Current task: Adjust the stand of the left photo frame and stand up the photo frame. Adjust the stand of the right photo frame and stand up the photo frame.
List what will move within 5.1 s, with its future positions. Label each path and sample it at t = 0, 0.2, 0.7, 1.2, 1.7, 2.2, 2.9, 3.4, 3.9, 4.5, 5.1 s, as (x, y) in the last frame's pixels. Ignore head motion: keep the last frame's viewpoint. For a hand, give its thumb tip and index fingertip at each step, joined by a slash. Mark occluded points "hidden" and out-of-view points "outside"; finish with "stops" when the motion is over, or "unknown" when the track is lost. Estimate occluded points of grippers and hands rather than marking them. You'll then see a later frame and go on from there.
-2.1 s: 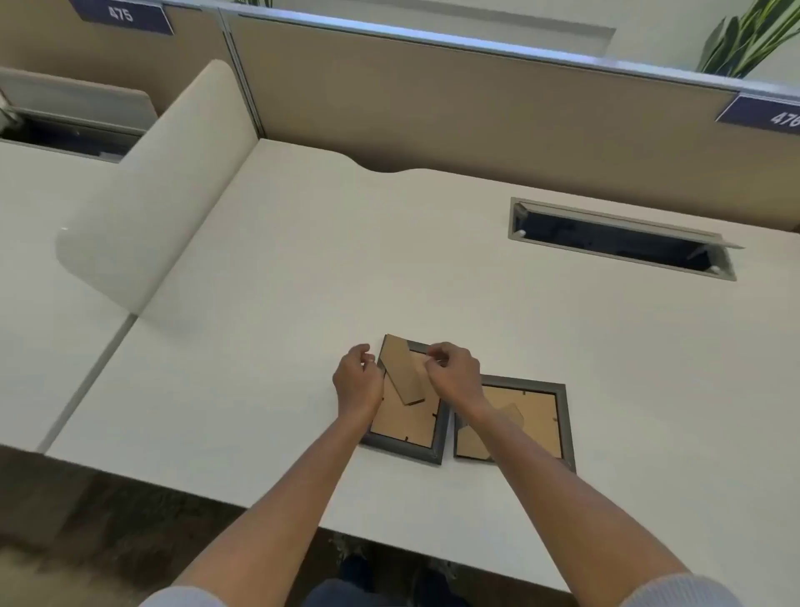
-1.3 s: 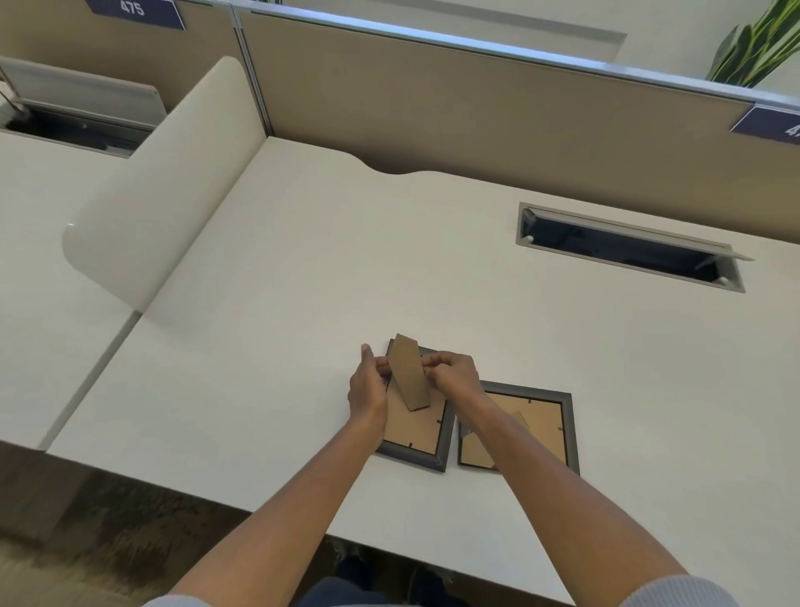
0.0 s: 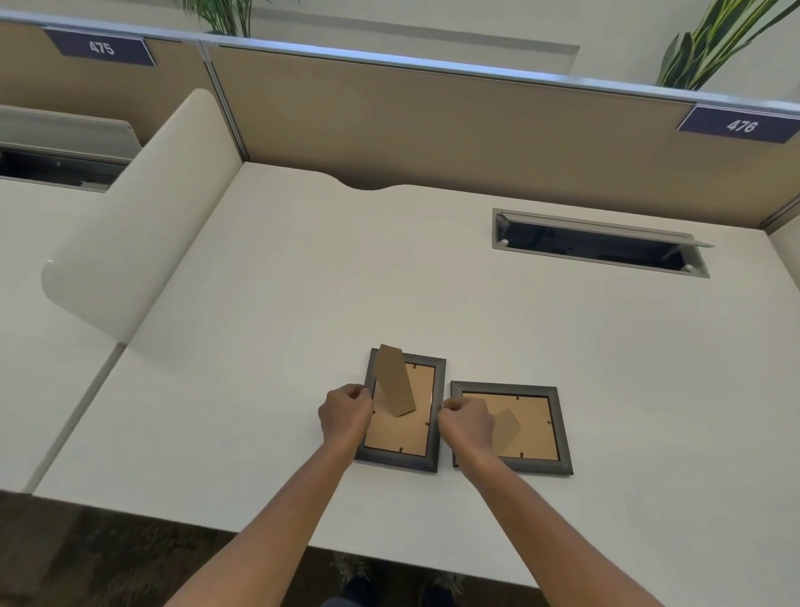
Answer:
dark photo frame with teal donut picture: (401, 408) (390, 405) (388, 405) (387, 380) (388, 342) (380, 342) stops
left hand: (363, 394)/(376, 396) (347, 394)/(358, 397) (345, 406)/(355, 404) (344, 370)/(348, 365) (336, 336)/(339, 341) (329, 320)/(330, 345) (327, 320)/(334, 357) (308, 356)/(334, 373) (425, 424)/(436, 436) (432, 405)/(446, 425) (447, 343)/(455, 361)
right hand: (448, 421)/(435, 409) (438, 411)/(426, 402) (433, 418)/(423, 404) (442, 390)/(430, 375) (430, 354)/(426, 344) (421, 345)/(418, 336) (419, 346)/(419, 337) (457, 360)/(452, 351) (504, 376)/(496, 373) (511, 382)/(499, 383) (547, 406)/(534, 401)

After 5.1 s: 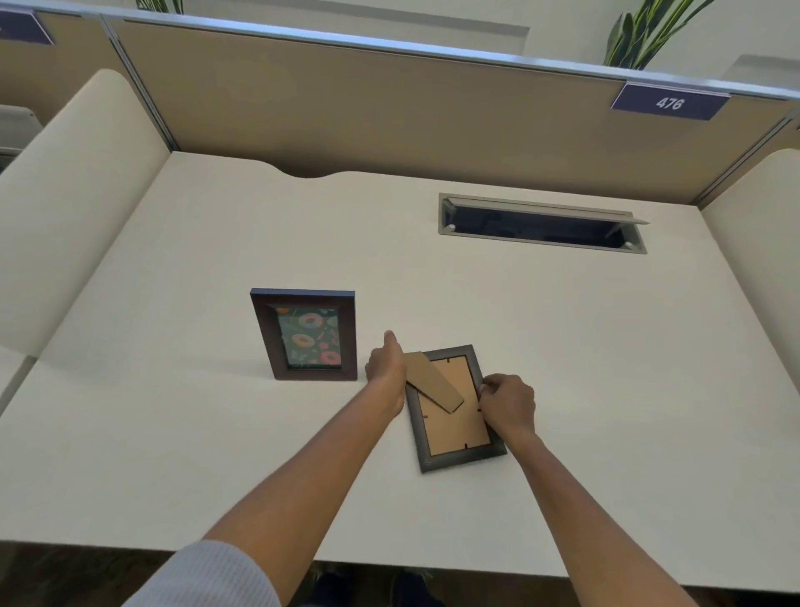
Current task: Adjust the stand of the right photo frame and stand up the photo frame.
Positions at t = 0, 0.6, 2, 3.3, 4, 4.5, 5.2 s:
dark photo frame with yellow emoji picture: (452, 405) (445, 404) (445, 403) (451, 366) (444, 344) (437, 342) (433, 344)
left hand: (387, 334)/(399, 351) (385, 361)/(403, 379) (375, 358)/(409, 372) (402, 359)/(402, 362) (390, 339)/(390, 370) (384, 336)/(394, 356) (385, 344)/(408, 349)
right hand: (490, 390)/(480, 386) (491, 400)/(485, 396) (490, 376)/(479, 369) (488, 375)/(484, 355) (482, 351)/(479, 344) (477, 349)/(469, 349) (471, 349)/(465, 353)

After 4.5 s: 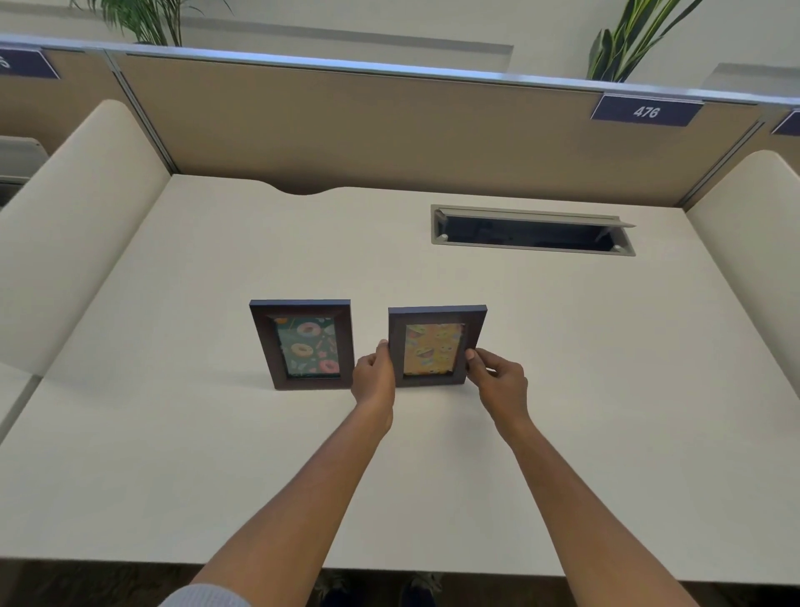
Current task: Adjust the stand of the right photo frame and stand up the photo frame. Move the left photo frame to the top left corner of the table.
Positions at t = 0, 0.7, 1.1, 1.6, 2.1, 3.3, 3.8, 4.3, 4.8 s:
dark photo frame with teal donut picture: (308, 344) (308, 344) (308, 344) (308, 344) (308, 344) (300, 324) (254, 255) (220, 214) (210, 205)
left hand: (380, 342)/(391, 362) (382, 350)/(404, 355) (384, 339)/(413, 343) (380, 354)/(373, 349) (289, 307)/(311, 290) (245, 335)/(270, 342) (204, 269)/(230, 275) (178, 230)/(203, 238) (171, 221)/(198, 233)
right hand: (471, 351)/(463, 352) (465, 352)/(459, 356) (465, 351)/(459, 357) (481, 318)/(485, 320) (374, 310)/(381, 286) (338, 328)/(336, 331) (290, 254)/(275, 261) (254, 207)/(247, 221) (246, 203)/(242, 214)

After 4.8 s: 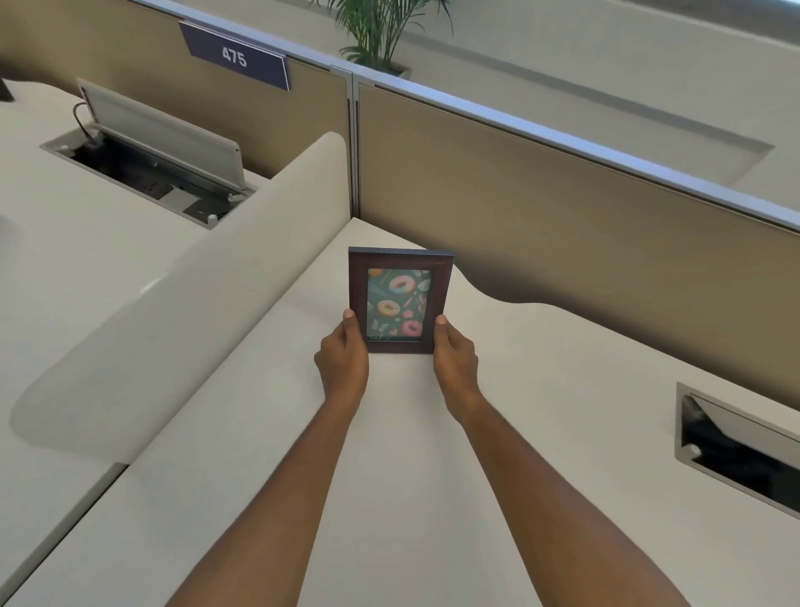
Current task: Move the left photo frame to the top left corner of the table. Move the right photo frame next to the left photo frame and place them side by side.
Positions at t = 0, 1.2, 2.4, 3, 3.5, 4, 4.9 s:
dark photo frame with yellow emoji picture: outside outside outside outside (624, 487) (532, 340) (504, 318)
left hand: (344, 312)/(365, 325) (397, 393)/(394, 377) outside outside (545, 488)/(541, 459) (474, 360)/(470, 334) (481, 384)/(452, 362)
right hand: (442, 316)/(426, 318) (482, 427)/(478, 408) outside outside (659, 523)/(641, 494) (564, 370)/(550, 360) (538, 351)/(531, 340)

